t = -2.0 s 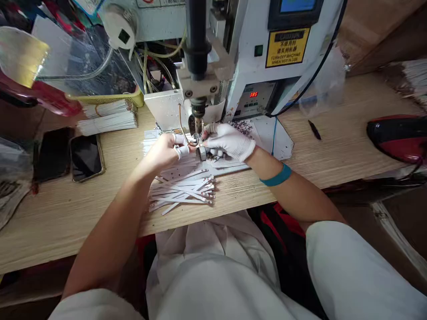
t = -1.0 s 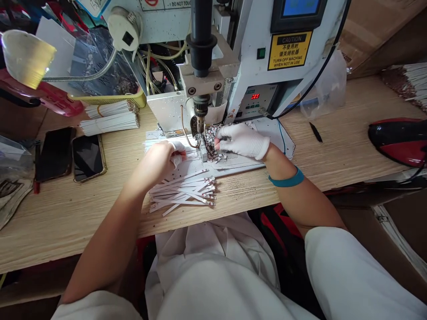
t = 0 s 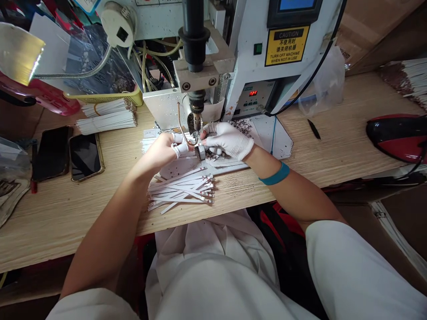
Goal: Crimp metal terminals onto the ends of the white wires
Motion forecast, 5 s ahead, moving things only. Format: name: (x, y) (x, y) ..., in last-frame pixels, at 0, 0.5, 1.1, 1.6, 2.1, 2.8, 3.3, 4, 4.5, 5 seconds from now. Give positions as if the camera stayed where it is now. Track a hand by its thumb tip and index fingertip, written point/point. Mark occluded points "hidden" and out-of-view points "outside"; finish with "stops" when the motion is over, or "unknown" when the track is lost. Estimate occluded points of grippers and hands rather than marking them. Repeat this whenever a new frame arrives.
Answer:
metal tweezers: (209, 135) (209, 135) (214, 138) (218, 135) (220, 144) (219, 137) (210, 134) (209, 133) (210, 135) (212, 129)
flat white wire: (180, 148) (180, 148) (182, 172) hidden hidden hidden hidden hidden hidden hidden
left hand: (193, 149)/(188, 154) (196, 149)/(189, 153) (189, 172)/(191, 171) (180, 152)/(168, 151) unknown
right hand: (202, 143)/(203, 137) (201, 144)/(204, 137) (211, 148)/(209, 144) (214, 139)/(210, 140) (215, 150)/(213, 153) (212, 145)/(211, 144) (204, 142)/(203, 135) (202, 142)/(202, 135) (202, 142)/(204, 134) (205, 136)/(206, 130)

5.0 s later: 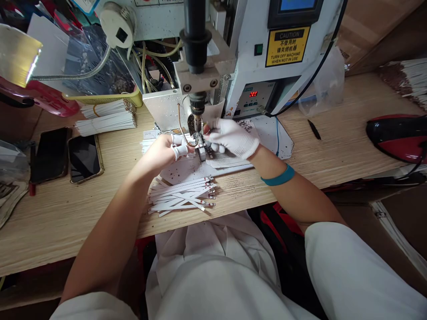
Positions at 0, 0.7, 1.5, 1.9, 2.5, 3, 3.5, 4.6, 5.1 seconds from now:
bundle of white wires with terminals: (184, 196) (184, 196) (184, 196) (184, 196) (184, 189) (182, 203) (113, 211) hidden hidden
metal tweezers: (212, 130) (211, 137) (210, 139) (219, 130) (221, 144) (223, 143) (222, 144) (217, 148) (215, 137)
flat white wire: (181, 148) (180, 148) (181, 147) (182, 169) hidden hidden hidden hidden hidden
left hand: (194, 151)/(186, 155) (193, 150)/(188, 152) (194, 149)/(189, 152) (187, 172)/(188, 170) (185, 191)/(187, 191) (183, 207)/(189, 194) (143, 206)/(142, 190) unknown
right hand: (205, 137)/(207, 131) (201, 141)/(209, 146) (201, 142)/(206, 147) (214, 135)/(211, 137) (213, 152)/(212, 153) (214, 150)/(211, 151) (214, 150)/(212, 150) (215, 152)/(212, 152) (214, 141)/(208, 137)

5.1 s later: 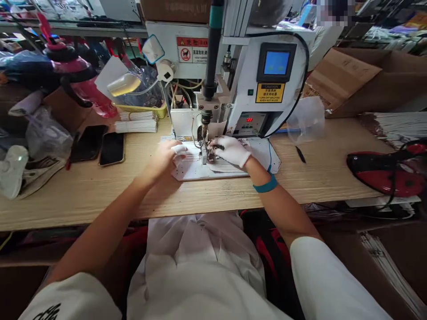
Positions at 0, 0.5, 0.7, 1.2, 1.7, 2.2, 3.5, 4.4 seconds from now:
metal tweezers: (218, 147) (228, 144) (216, 147) (224, 148) (223, 149) (215, 142) (214, 143) (222, 136)
flat white wire: hidden hidden hidden hidden (183, 160) (188, 148) (188, 150) (188, 153)
left hand: (188, 157)/(187, 153) (187, 154)/(189, 158) (188, 154)/(191, 157) (191, 154)/(190, 154) (186, 163)/(183, 168) (197, 150)/(193, 156) (197, 154)/(196, 154) (198, 154)/(189, 160)
right hand: (216, 149)/(212, 146) (219, 149)/(216, 149) (213, 150)/(210, 148) (220, 153)/(218, 153) (220, 153)/(219, 153) (208, 148)/(209, 145) (206, 148)/(209, 144) (216, 141)/(217, 138)

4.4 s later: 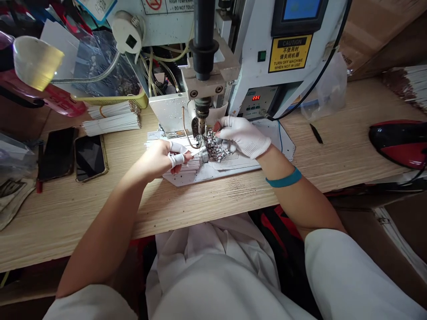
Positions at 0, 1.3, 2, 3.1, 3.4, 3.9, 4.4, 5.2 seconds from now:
metal tweezers: (223, 127) (226, 138) (209, 169) (196, 184) (192, 188) (187, 194) (198, 189) (194, 179)
flat white wire: (181, 157) (192, 192) stops
handful of plain white wires: hidden hidden (160, 165) (176, 201) (166, 205) (164, 213) (176, 210) (173, 201)
left hand: (196, 157)/(184, 166) (185, 155)/(186, 155) unknown
right hand: (216, 135)/(216, 130) (219, 145)/(215, 143) (204, 174)/(194, 174) (182, 196)/(174, 193) (189, 198)/(177, 190) (193, 200)/(173, 195) (182, 198)/(179, 186) (189, 176)/(182, 174)

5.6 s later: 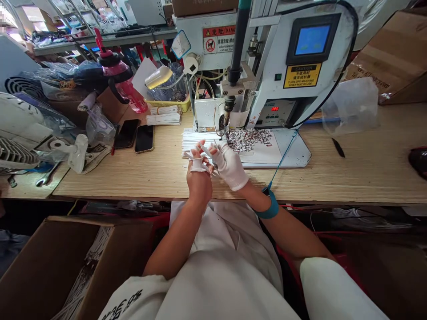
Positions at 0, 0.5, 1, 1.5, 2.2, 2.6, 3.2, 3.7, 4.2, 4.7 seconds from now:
metal tweezers: (218, 149) (217, 152) (217, 154) (232, 155) (235, 157) (232, 164) (230, 160) (204, 165) hidden hidden
handful of plain white wires: (200, 158) (198, 158) (200, 159) (185, 166) (184, 145) (198, 159) (166, 158) (176, 163) (172, 163) (150, 154)
left hand: (196, 146)/(206, 142) (207, 151)/(207, 155) unknown
right hand: (208, 150)/(204, 150) (208, 155)/(208, 158) (212, 156)/(210, 155) (228, 152)/(223, 150) (226, 155)/(222, 152) (223, 161)/(219, 162) (234, 146)/(230, 149) (200, 173)/(198, 171) (209, 155)/(204, 156) (190, 153)/(194, 151)

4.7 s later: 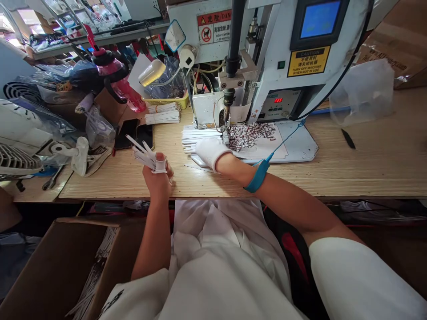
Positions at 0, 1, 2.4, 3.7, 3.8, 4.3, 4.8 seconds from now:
metal tweezers: hidden (202, 164) (220, 157) (213, 159) (211, 161) (245, 142) (244, 138)
handful of plain white wires: (148, 156) (181, 162) (193, 169) (190, 169) (195, 168) (188, 171) (206, 141)
left hand: (165, 150)/(163, 162) (195, 156)/(192, 163) (209, 168)/(207, 167) (201, 165)/(204, 158) (206, 167)/(205, 158) (201, 166)/(196, 169) (201, 146)/(203, 144)
right hand: (190, 152)/(194, 149) (208, 170)/(193, 158) (210, 158)/(206, 156) (203, 161)/(199, 160) (199, 162)/(194, 160) (236, 144)/(231, 141) (240, 140)/(236, 142)

